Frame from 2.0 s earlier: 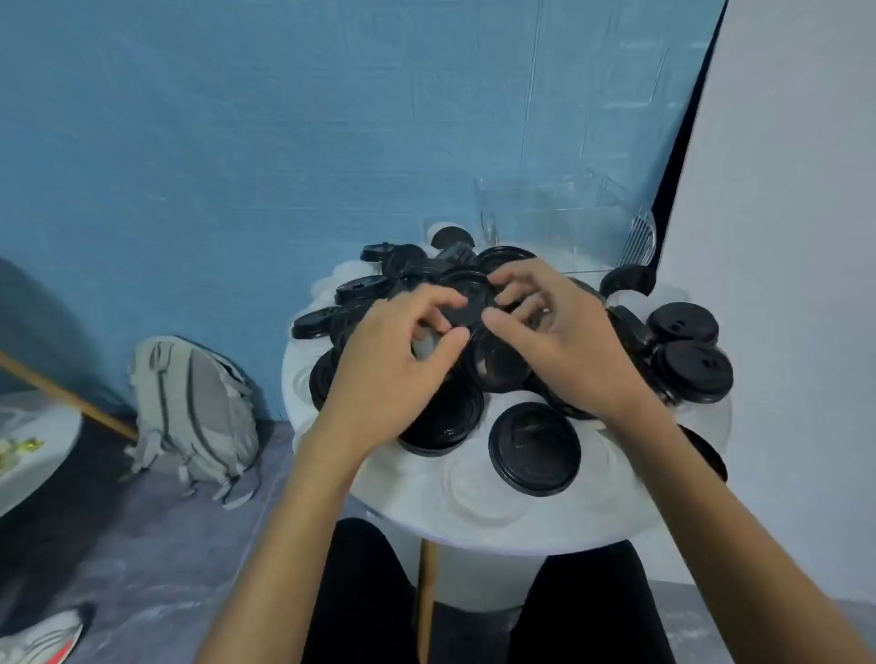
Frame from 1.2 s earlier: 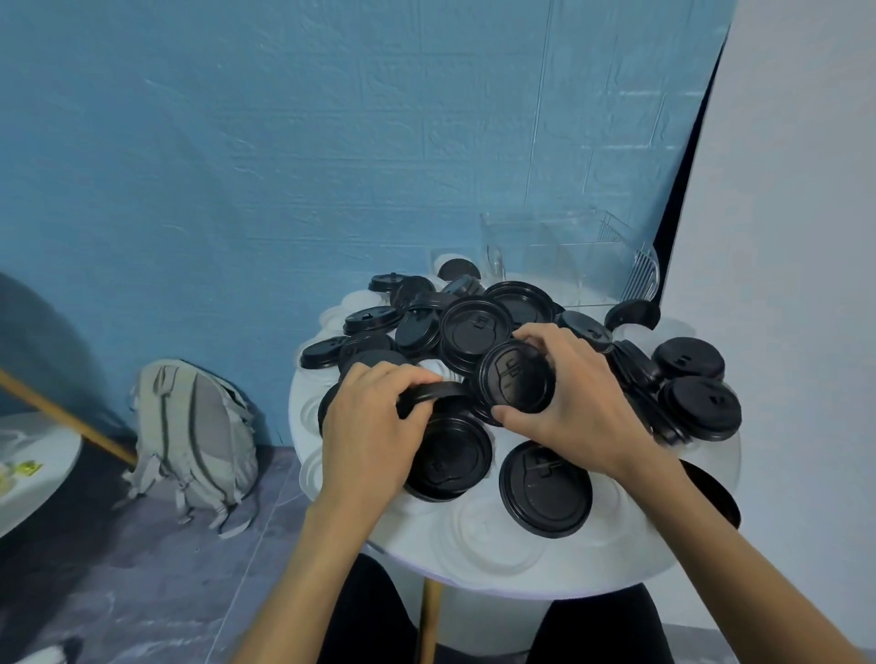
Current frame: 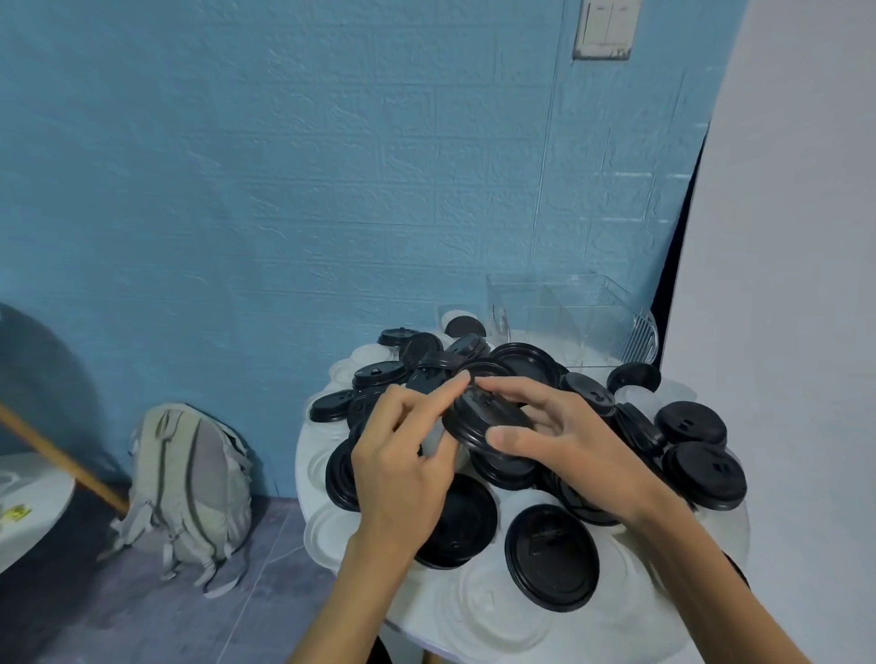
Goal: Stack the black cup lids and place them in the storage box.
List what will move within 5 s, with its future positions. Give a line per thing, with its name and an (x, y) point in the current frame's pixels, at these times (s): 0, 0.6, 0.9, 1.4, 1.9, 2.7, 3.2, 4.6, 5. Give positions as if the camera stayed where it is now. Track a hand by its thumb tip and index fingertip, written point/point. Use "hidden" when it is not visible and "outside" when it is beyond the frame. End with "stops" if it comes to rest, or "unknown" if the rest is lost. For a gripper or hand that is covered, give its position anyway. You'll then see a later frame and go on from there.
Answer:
stack of black cup lids: (482, 424) (486, 403) (480, 413) (473, 422) (464, 425) (453, 430) (463, 428) (472, 430) (469, 442)
black cup lid: (487, 418) (486, 397) (481, 408) hidden hidden hidden hidden hidden hidden
black cup lid: (552, 556) (552, 556) (552, 556) (552, 556) (552, 556) (556, 468) (467, 421) hidden hidden
left hand: (434, 415)/(453, 378) (471, 438)/(462, 361) (517, 447)/(475, 367) (516, 454)/(482, 382) (505, 450)/(483, 398) (496, 463)/(464, 387) (513, 469)/(464, 364) (514, 450)/(495, 380) (515, 465)/(496, 400)
right hand: (491, 438)/(472, 386) (480, 443)/(483, 379) (476, 469)/(484, 378) (490, 501)/(501, 363) (558, 646)/(523, 499) (542, 531)/(540, 429) (463, 455)/(452, 390) (532, 396)/(531, 364) (702, 551)/(717, 471)

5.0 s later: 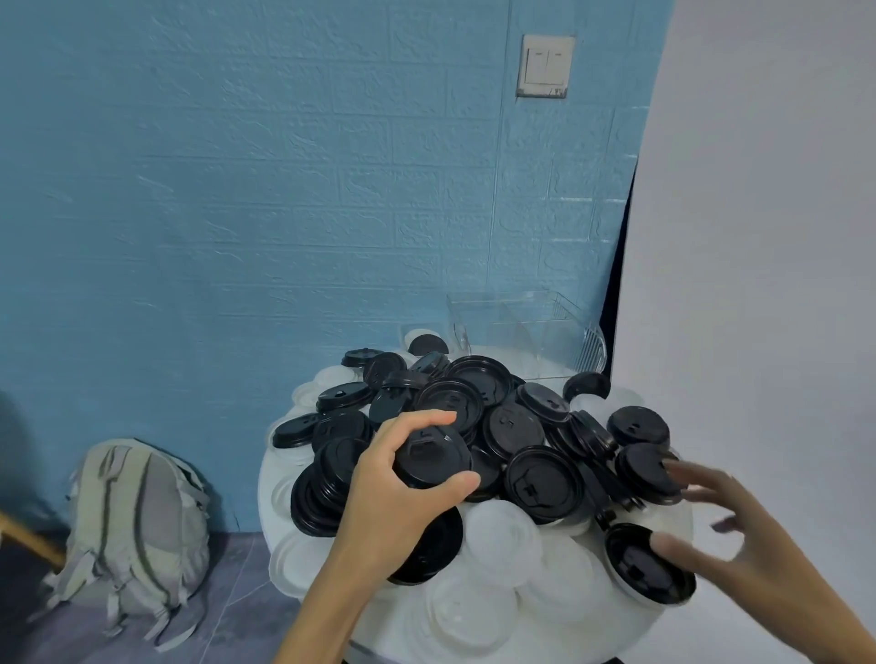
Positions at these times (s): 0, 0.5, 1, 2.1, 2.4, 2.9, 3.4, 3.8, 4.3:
stack of black cup lids: (433, 457) (444, 460) (443, 462) (430, 450) (419, 449) (408, 448) (419, 447) (423, 438) (409, 441)
black cup lid: (650, 563) (650, 563) (678, 564) hidden hidden (426, 426) (416, 424) (413, 429) hidden
white cup lid: (641, 591) (641, 591) (670, 579) (477, 428) (461, 422) (459, 414) (449, 415) (470, 405) (492, 463)
left hand: (477, 476)/(457, 415) (487, 483)/(469, 420) (486, 483)/(467, 421) (489, 477)/(448, 393) (475, 481)/(437, 390) (467, 471)/(426, 393) (483, 473)/(418, 376) (470, 466)/(424, 400) (458, 469)/(415, 416)
right hand: (647, 543)/(658, 468) (646, 630)/(654, 513) (645, 609)/(651, 554) (477, 416)/(465, 393) (427, 457)/(434, 388) (436, 422)/(435, 391) (424, 443)/(437, 387) (455, 408)/(448, 391) (473, 498)/(474, 421)

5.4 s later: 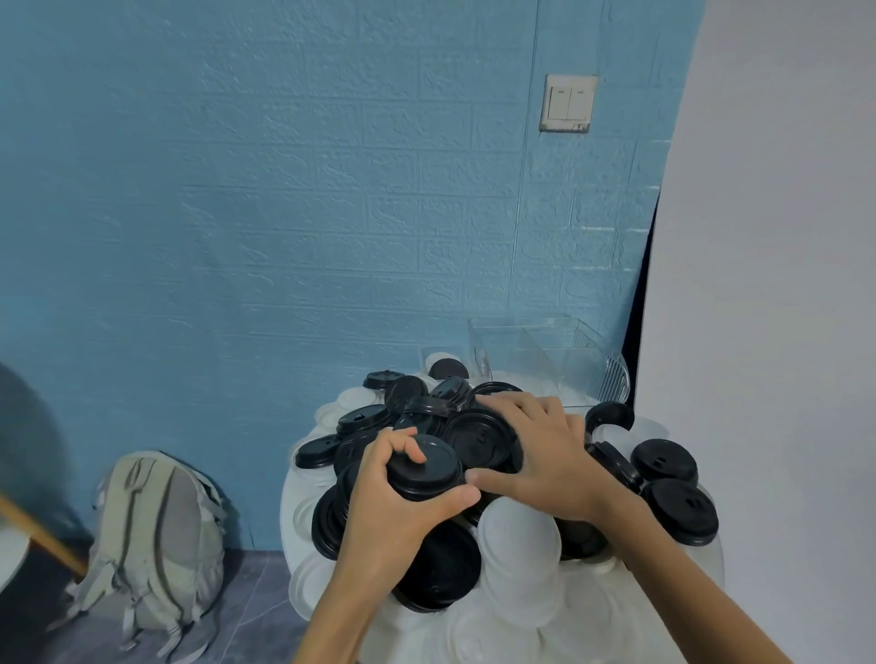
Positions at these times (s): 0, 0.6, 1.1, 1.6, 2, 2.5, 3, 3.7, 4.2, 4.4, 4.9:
stack of black cup lids: (424, 468) (419, 468) (417, 465) (431, 460) (422, 460) (390, 456) (391, 458) (381, 453) (397, 462) (399, 454) (396, 463)
black cup lid: (480, 440) (471, 439) (449, 425) (429, 450) (420, 455) hidden hidden hidden hidden hidden hidden
black cup lid: (438, 565) (438, 565) (438, 565) (438, 565) (438, 565) (438, 565) (428, 561) (464, 478) (430, 427) (395, 446) (388, 460)
left hand: (482, 495)/(427, 459) (462, 491)/(419, 469) (469, 492)/(418, 410) (490, 507)/(436, 405) (469, 494)/(431, 437) (434, 480)/(383, 455) (435, 480)/(383, 455) (424, 474)/(373, 447) (443, 494)/(397, 406) (446, 489)/(392, 399) (438, 490)/(395, 426)
right hand: (464, 473)/(474, 392) (460, 453)/(455, 423) (446, 421)/(446, 399) (438, 445)/(418, 432) (424, 448)/(418, 432) (418, 605)/(421, 509) (414, 623)/(416, 528) (438, 514)/(452, 462) (422, 403)/(440, 408) (401, 415)/(401, 435) (397, 431)/(394, 441)

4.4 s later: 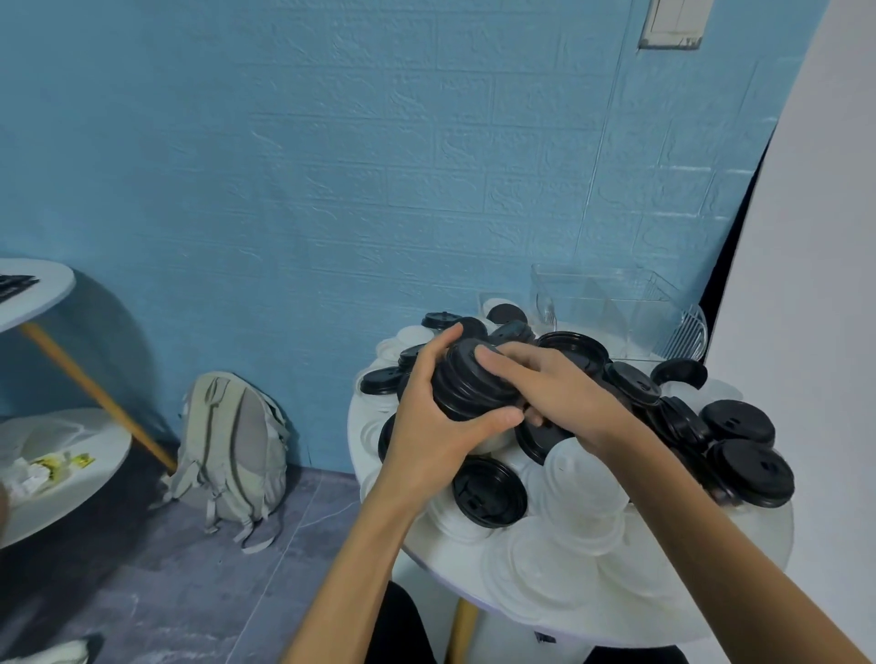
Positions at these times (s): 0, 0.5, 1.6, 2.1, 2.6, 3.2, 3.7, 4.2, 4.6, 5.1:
stack of black cup lids: (472, 383) (468, 391) (437, 390) (442, 395) (477, 401) (471, 395) (419, 390) (381, 395) (384, 397) (414, 384)
black cup lid: (489, 490) (489, 490) (493, 465) (544, 353) (488, 384) (471, 389) hidden hidden hidden hidden
black cup lid: hidden hidden hidden hidden hidden hidden (446, 430) (440, 419) (463, 396) (419, 367)
left hand: (518, 420)/(467, 330) (509, 420)/(469, 356) (473, 407)/(432, 374) (481, 417)/(438, 367) (523, 439)/(462, 344) (506, 419)/(475, 366) (460, 409)/(423, 360) (419, 414)/(385, 367) (418, 412)/(388, 366) (455, 418)/(386, 334)
right hand: (477, 346)/(472, 367) (471, 361)/(465, 372) (478, 481)/(498, 478) (563, 342)/(562, 355) (503, 367)/(501, 360) (474, 374)/(476, 363) (448, 358)/(444, 357) (432, 464)/(429, 410) (453, 442)/(461, 369) (400, 411)/(405, 335)

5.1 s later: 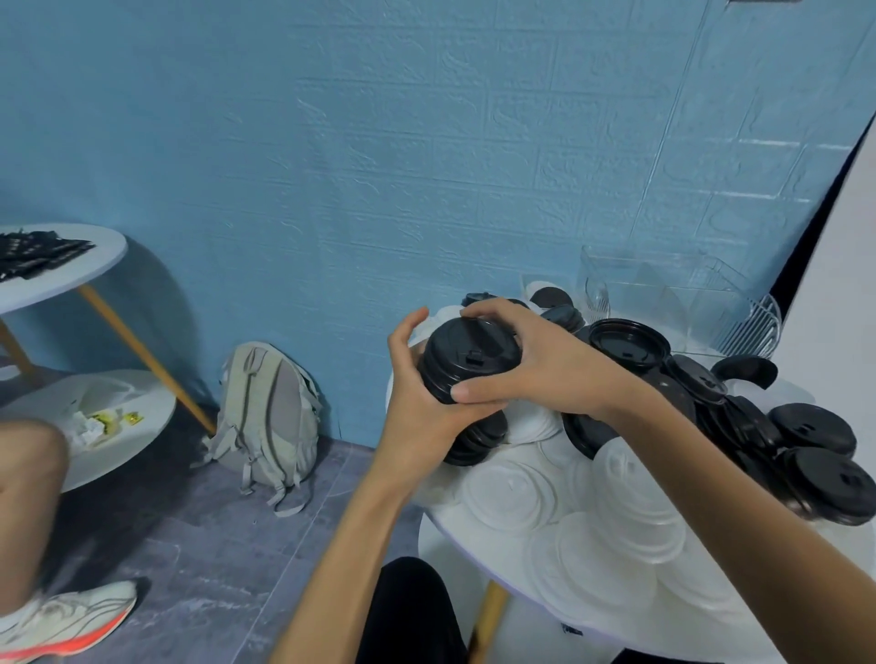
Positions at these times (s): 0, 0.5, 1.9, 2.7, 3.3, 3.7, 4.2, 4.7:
stack of black cup lids: (463, 366) (468, 363) (426, 372) (448, 367) (419, 368) (418, 373) (435, 375) (394, 376)
black cup lid: (480, 424) (480, 424) (515, 368) (450, 356) hidden hidden hidden hidden
black cup lid: hidden hidden (473, 423) (473, 423) (468, 418) (505, 354) (438, 363) hidden
left hand: (505, 404)/(435, 312) (503, 386)/(458, 334) (469, 400)/(418, 347) (487, 396)/(441, 334) (457, 395)/(413, 335) (457, 401)/(414, 339) (474, 408)/(411, 315) (441, 395)/(391, 340)
right hand: (451, 393)/(456, 314) (473, 338)/(454, 327) (497, 413)/(497, 336) (443, 351)/(441, 323) (468, 456)/(459, 383) (484, 393)/(494, 334) (424, 395)/(426, 334) (434, 386)/(446, 351)

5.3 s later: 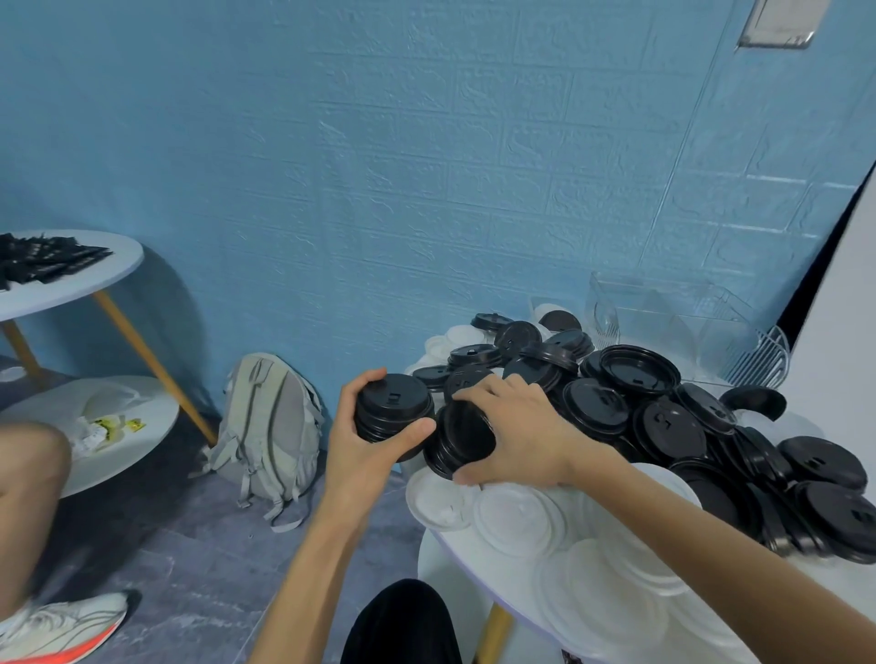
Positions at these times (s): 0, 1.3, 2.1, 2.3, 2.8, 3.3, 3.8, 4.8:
stack of black cup lids: (394, 408) (396, 405) (414, 405) (429, 405) (418, 406) (387, 408) (418, 408) (571, 404)
black cup lid: (467, 430) (399, 389) hidden hidden hidden hidden hidden hidden
black cup lid: hidden (471, 449) (477, 361) (443, 385) (422, 387) hidden hidden hidden
black cup lid: hidden hidden (463, 452) (463, 452) (463, 452) (455, 450) (473, 360) (595, 381)
left hand: (442, 431)/(394, 376) (435, 423)/(392, 369) (461, 433)/(409, 362) (471, 435)/(413, 353) (453, 426)/(411, 365) (422, 423)/(377, 365) (458, 430)/(413, 365) (607, 420)/(567, 352)
right hand: (453, 476)/(451, 393) (448, 413)/(459, 379) (448, 393)/(457, 330) (424, 414)/(430, 355) (417, 388)/(419, 350) (454, 490)/(433, 413) (453, 385)/(452, 331) (636, 390)/(616, 347)

